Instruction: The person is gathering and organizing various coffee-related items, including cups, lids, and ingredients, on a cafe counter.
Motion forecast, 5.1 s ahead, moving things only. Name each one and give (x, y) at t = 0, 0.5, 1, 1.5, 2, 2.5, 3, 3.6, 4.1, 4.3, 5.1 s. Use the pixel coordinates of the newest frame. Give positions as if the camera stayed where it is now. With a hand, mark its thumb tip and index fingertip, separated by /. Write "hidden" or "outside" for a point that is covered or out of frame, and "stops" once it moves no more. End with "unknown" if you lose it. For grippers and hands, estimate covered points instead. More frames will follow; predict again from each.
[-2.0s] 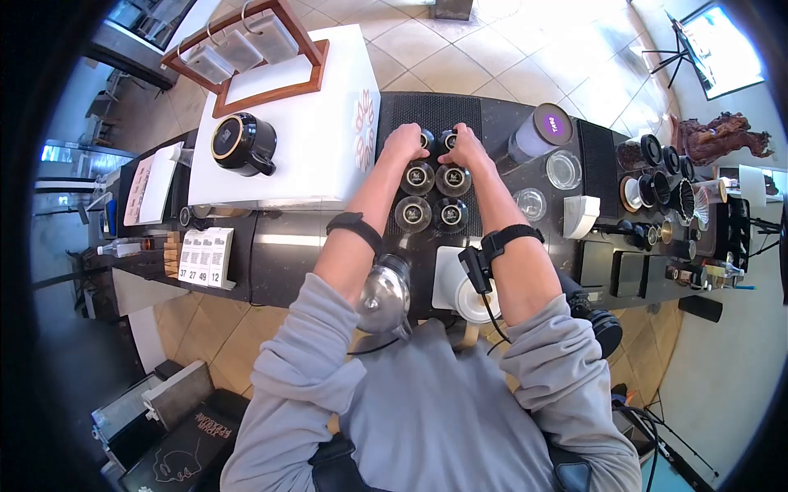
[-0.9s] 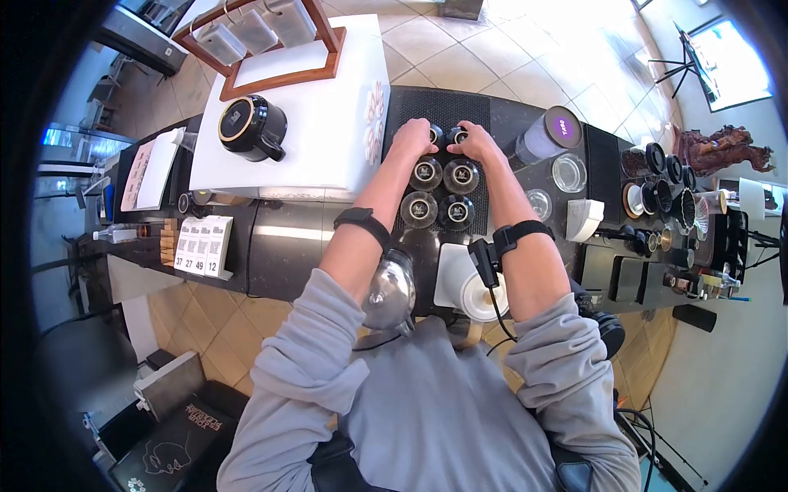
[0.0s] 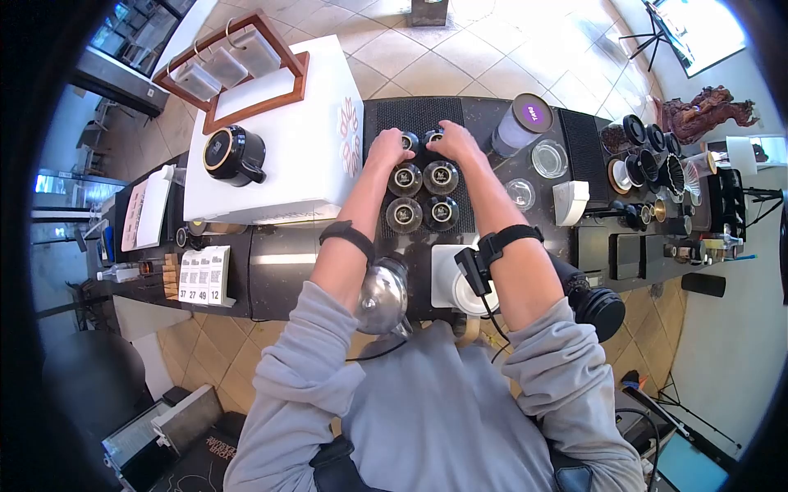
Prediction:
left hand: (412, 157)/(397, 144) (412, 157)/(397, 144) (414, 162)/(398, 150) (446, 140)/(442, 133) (289, 286)/(304, 258) (242, 350)/(265, 334) (377, 411)/(407, 405) (601, 480)/(599, 472) (559, 422)/(553, 421) (552, 398)/(548, 395) outside
right hand: (431, 145)/(441, 127) (426, 152)/(439, 129) (431, 156)/(436, 138) (431, 149)/(435, 133) (433, 110)/(438, 96) (360, 371)/(352, 369) (583, 460)/(578, 460) (492, 454)/(489, 452) (425, 452)/(422, 447) (430, 463)/(428, 458) (404, 481)/(404, 478)

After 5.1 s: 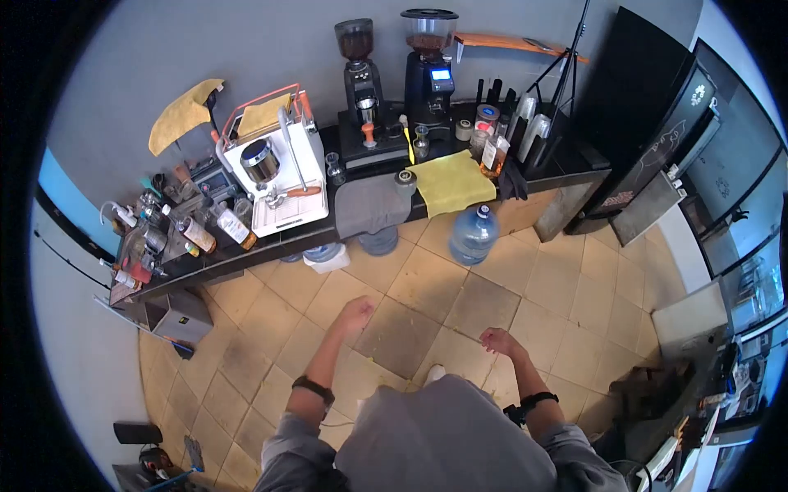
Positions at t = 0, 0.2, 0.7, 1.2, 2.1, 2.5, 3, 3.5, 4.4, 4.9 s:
green ceramic cup: (405, 181) (405, 181) (405, 181) (407, 180) (411, 180) (412, 180) (410, 183) (404, 176) (388, 357) (519, 489)
grey ceramic cup: (463, 129) (463, 129) (463, 129) (463, 129) (464, 127) (464, 116) (461, 102) (440, 151) (383, 298) (457, 474)
left hand: (369, 315)/(370, 314) (393, 262)/(394, 257) (405, 184)/(407, 162) (412, 186)/(412, 168) (414, 186)/(414, 167) (416, 187)/(414, 167) (414, 188)/(413, 168) (409, 180)/(401, 166) (389, 354)/(371, 360) outside
right hand: (482, 340)/(481, 341) (484, 314)/(483, 314) (459, 228)/(456, 228) (457, 124)/(456, 124) (457, 124)/(461, 124) (458, 116)/(459, 114) (461, 110)/(464, 94) (434, 154)/(450, 144) (385, 299)/(370, 293) (453, 479)/(437, 480)

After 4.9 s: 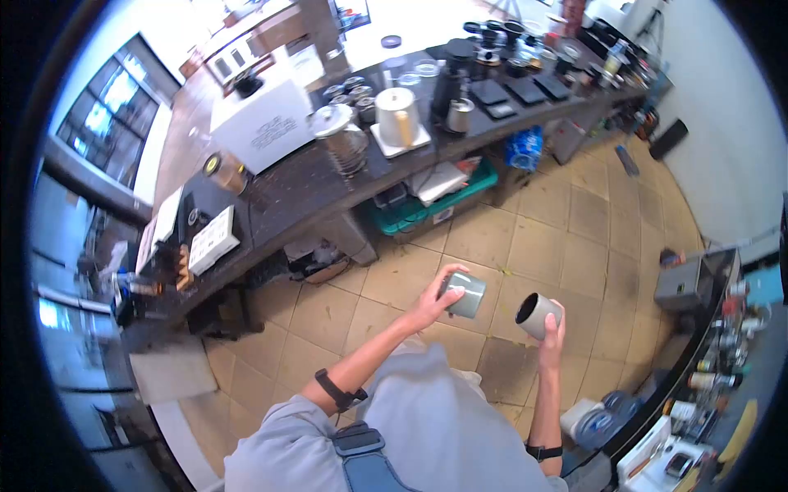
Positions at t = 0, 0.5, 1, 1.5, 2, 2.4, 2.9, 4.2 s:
green ceramic cup: (463, 295) (327, 182) (339, 72) (328, 54) (325, 69) (324, 72) (322, 73) (330, 81)
grey ceramic cup: (538, 316) (403, 170) (394, 69) (356, 38) (347, 52) (343, 63) (342, 69) (347, 76)
left hand: (462, 291)/(465, 273) (343, 195)/(318, 160) (347, 86)/(330, 60) (334, 63)/(325, 46) (329, 77)/(319, 62) (329, 81)/(321, 67) (326, 80)/(319, 67) (334, 86)/(326, 75)
right hand: (551, 316)/(549, 302) (397, 189)/(415, 150) (391, 86)/(401, 55) (355, 50)/(361, 27) (346, 62)/(351, 43) (341, 73)/(345, 56) (341, 80)/(346, 63) (342, 84)/(355, 70)

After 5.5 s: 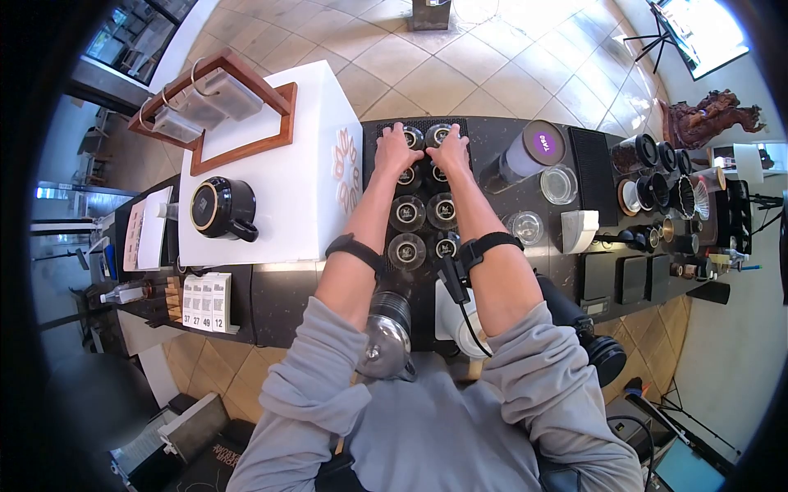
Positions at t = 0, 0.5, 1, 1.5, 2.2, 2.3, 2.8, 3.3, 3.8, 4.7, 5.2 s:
left hand: (422, 156)/(398, 125) (420, 154)/(397, 126) (419, 157)/(399, 127) (416, 155)/(399, 126) (414, 157)/(400, 127) (417, 158)/(397, 126) (418, 158)/(397, 125) (418, 157)/(400, 127) (431, 130)/(409, 113) (318, 382)/(353, 367) (460, 458)/(462, 453)
right hand: (425, 151)/(457, 126) (426, 151)/(457, 127) (428, 152)/(460, 124) (422, 153)/(458, 125) (425, 156)/(451, 132) (425, 156)/(451, 134) (424, 155)/(451, 136) (430, 156)/(459, 132) (458, 120)/(465, 101) (431, 422)/(404, 415) (517, 464)/(513, 453)

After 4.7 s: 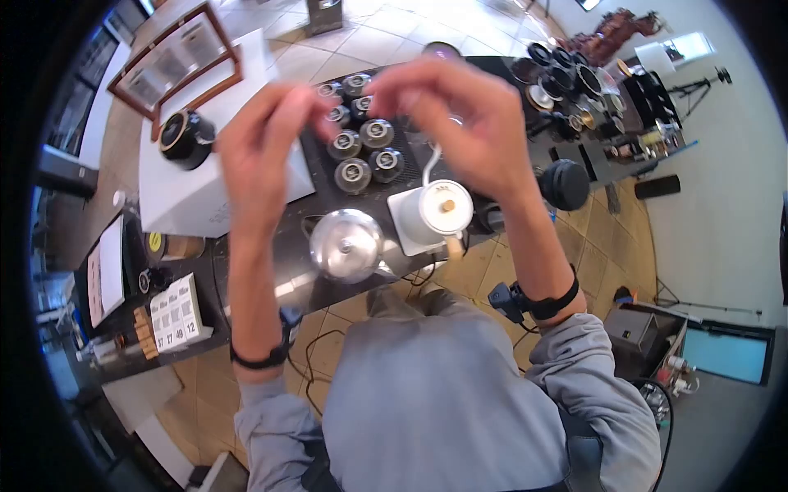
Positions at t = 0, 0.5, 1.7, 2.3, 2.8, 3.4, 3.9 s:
left hand: (300, 93)/(327, 103) (481, 302)/(480, 306) (402, 249)/(395, 245) (405, 252)/(400, 249) (410, 259)/(410, 267) (504, 280)/(500, 292) (599, 206)/(596, 207)
right hand: (408, 96)/(381, 93) (547, 324)/(536, 314) (457, 255)/(457, 230) (455, 252)/(455, 230) (518, 273)/(519, 276) (572, 209)/(571, 206) (565, 173)/(560, 157)

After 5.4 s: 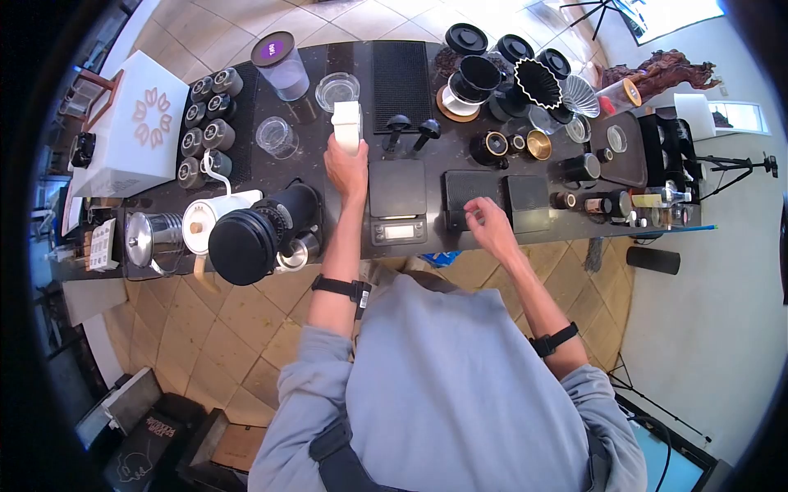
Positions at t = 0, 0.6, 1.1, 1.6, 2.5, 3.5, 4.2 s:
white coffee filter holder: (347, 127) (349, 153) (364, 192) (360, 225) (341, 211) (348, 206) (380, 209)
left hand: (363, 143)/(337, 135) (365, 170)/(335, 156) (377, 210)/(348, 190) (372, 245)/(345, 226) (358, 223)/(334, 216) (368, 226)/(336, 208) (378, 163)/(373, 163)
right hand: (470, 218)/(469, 211) (434, 161)/(447, 134) (442, 195)/(445, 184) (421, 208)/(429, 191) (433, 199)/(436, 182) (430, 156)/(456, 121) (423, 141)/(427, 136)

